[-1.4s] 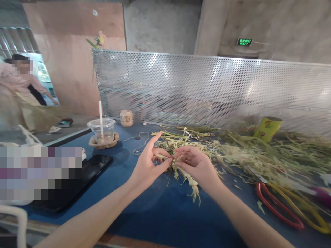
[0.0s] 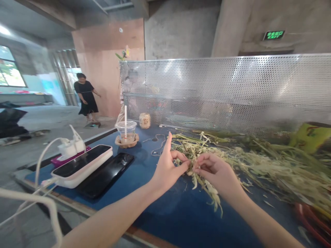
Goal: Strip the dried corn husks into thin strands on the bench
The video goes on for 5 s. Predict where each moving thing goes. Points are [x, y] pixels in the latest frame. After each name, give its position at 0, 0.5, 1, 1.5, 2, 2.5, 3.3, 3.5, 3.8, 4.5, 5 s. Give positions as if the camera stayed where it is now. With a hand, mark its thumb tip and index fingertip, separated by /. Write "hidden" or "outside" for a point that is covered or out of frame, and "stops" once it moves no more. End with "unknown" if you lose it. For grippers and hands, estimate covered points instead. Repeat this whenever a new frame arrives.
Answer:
dried corn husk piece: [192, 168] [200, 179] [206, 195] [207, 198] [213, 217] [207, 198] [203, 187] [204, 188] [203, 189] [201, 185] [204, 178]
left hand: [189, 162]/[168, 133] [194, 173]/[172, 131] [200, 186]/[180, 134] [200, 186]/[179, 133] [203, 200]/[189, 140] [197, 183]/[182, 135] [198, 180]/[198, 142] [198, 180]/[201, 146] [197, 182]/[194, 141] [199, 172]/[183, 134] [200, 170]/[179, 137]
right hand: [192, 169]/[197, 164] [199, 173]/[195, 154] [202, 192]/[192, 162] [200, 192]/[190, 166] [205, 210]/[191, 184] [195, 187]/[191, 178] [198, 176]/[198, 173] [198, 178]/[198, 170] [197, 180]/[198, 173] [202, 171]/[203, 162] [203, 168]/[204, 149]

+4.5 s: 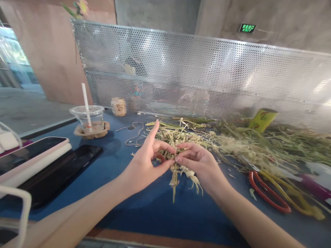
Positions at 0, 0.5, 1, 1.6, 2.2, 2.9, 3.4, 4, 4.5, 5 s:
dried corn husk piece: [175, 172] [178, 164] [183, 178] [176, 165] [179, 164] [175, 163] [172, 164] [171, 166] [170, 161] [174, 163]
left hand: [173, 159]/[157, 120] [175, 158]/[154, 124] [174, 160]/[163, 136] [171, 164]/[169, 125] [179, 163]/[157, 131] [176, 159]/[156, 125] [172, 163]/[159, 125] [171, 164]/[160, 125] [166, 159]/[152, 123] [169, 166]/[174, 134]
right hand: [176, 158]/[178, 148] [177, 155]/[179, 134] [185, 163]/[179, 146] [181, 162]/[177, 143] [183, 163]/[176, 156] [183, 170]/[176, 165] [181, 169]/[174, 167] [179, 165]/[174, 165] [180, 164]/[176, 168] [179, 163]/[175, 165]

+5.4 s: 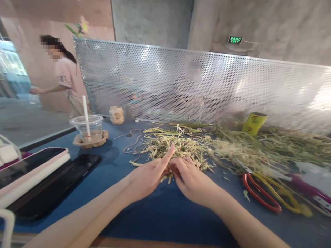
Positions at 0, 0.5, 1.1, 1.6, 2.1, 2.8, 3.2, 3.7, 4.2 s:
dried corn husk piece: [170, 171] [152, 157] [170, 169] [181, 164] [196, 169] [193, 174] [192, 175] [197, 176] [196, 172]
left hand: [166, 172]/[169, 143] [150, 151]/[137, 121] [169, 159]/[160, 137] [182, 164]/[161, 136] [195, 169]/[180, 144] [199, 176]/[183, 147] [195, 175]/[174, 143] [194, 174]/[184, 138] [192, 172]/[181, 137]
right hand: [178, 174]/[170, 171] [192, 172]/[185, 172] [174, 172]/[171, 169] [184, 162]/[185, 166] [206, 169]/[204, 149] [200, 180]/[196, 174] [199, 180]/[195, 176] [210, 181]/[209, 180] [260, 187]/[258, 190]

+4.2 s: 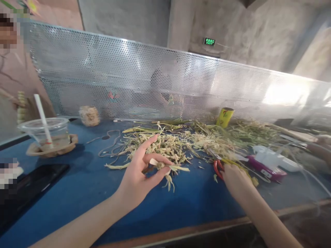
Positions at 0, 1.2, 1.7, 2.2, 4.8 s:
dried corn husk piece: [169, 167] [158, 152] [159, 150] [166, 158] [214, 139]
scissors with red and yellow handles: [223, 165] [237, 165] [195, 188] [194, 194] [249, 166]
left hand: [166, 167]/[155, 136] [158, 152]/[154, 143] [158, 150]/[150, 135] [163, 158]/[156, 142] [216, 142]/[208, 122]
right hand: [226, 171]/[226, 173] [222, 173]/[233, 173] [186, 198]/[199, 180] [187, 209]/[193, 186] [237, 167]/[247, 174]

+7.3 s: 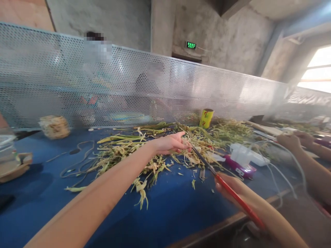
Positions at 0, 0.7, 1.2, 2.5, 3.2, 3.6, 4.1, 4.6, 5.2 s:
dried corn husk piece: [189, 145] [194, 147] [195, 146] [162, 162] [160, 169] [161, 165] [156, 159] [154, 154] [176, 158]
scissors with red and yellow handles: [217, 176] [222, 175] [220, 166] [179, 155] [176, 154] [177, 153] [179, 153] [193, 157] [197, 170]
left hand: [189, 148]/[185, 131] [194, 148]/[190, 132] [194, 147]/[190, 132] [161, 165]/[152, 135] [159, 167]/[147, 138] [159, 164]/[153, 145] [157, 159]/[150, 149] [156, 159]/[145, 140] [172, 161]/[160, 133]
right hand: [212, 184]/[225, 192] [212, 181]/[227, 189] [212, 169]/[221, 176] [163, 165]/[170, 161] [161, 165]/[168, 158] [162, 164]/[169, 157] [162, 164]/[170, 156] [180, 162]/[188, 164] [192, 176]/[194, 184]

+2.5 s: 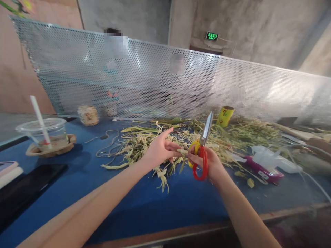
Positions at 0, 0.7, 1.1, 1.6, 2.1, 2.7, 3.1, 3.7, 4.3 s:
dried corn husk piece: [183, 152] [182, 159] [181, 155] [177, 150] [175, 144] [198, 150] [211, 150] [210, 141] hidden
scissors with red and yellow handles: [201, 147] [198, 146] [198, 146] [201, 146] [214, 152] [219, 164] [229, 163] [242, 162] [238, 166]
left hand: [182, 155]/[172, 128] [182, 157]/[168, 129] [181, 154]/[173, 137] [179, 150]/[170, 140] [178, 149]/[166, 131] [195, 152]/[181, 125] [210, 149]/[194, 124] [210, 141]/[197, 126] [206, 149]/[213, 129]
right hand: [186, 155]/[191, 153] [184, 154]/[189, 150] [184, 155]/[189, 149] [185, 154]/[191, 148] [202, 154]/[208, 157] [215, 168]/[214, 177] [226, 163]/[225, 178] [231, 163]/[241, 172] [231, 174]/[237, 171]

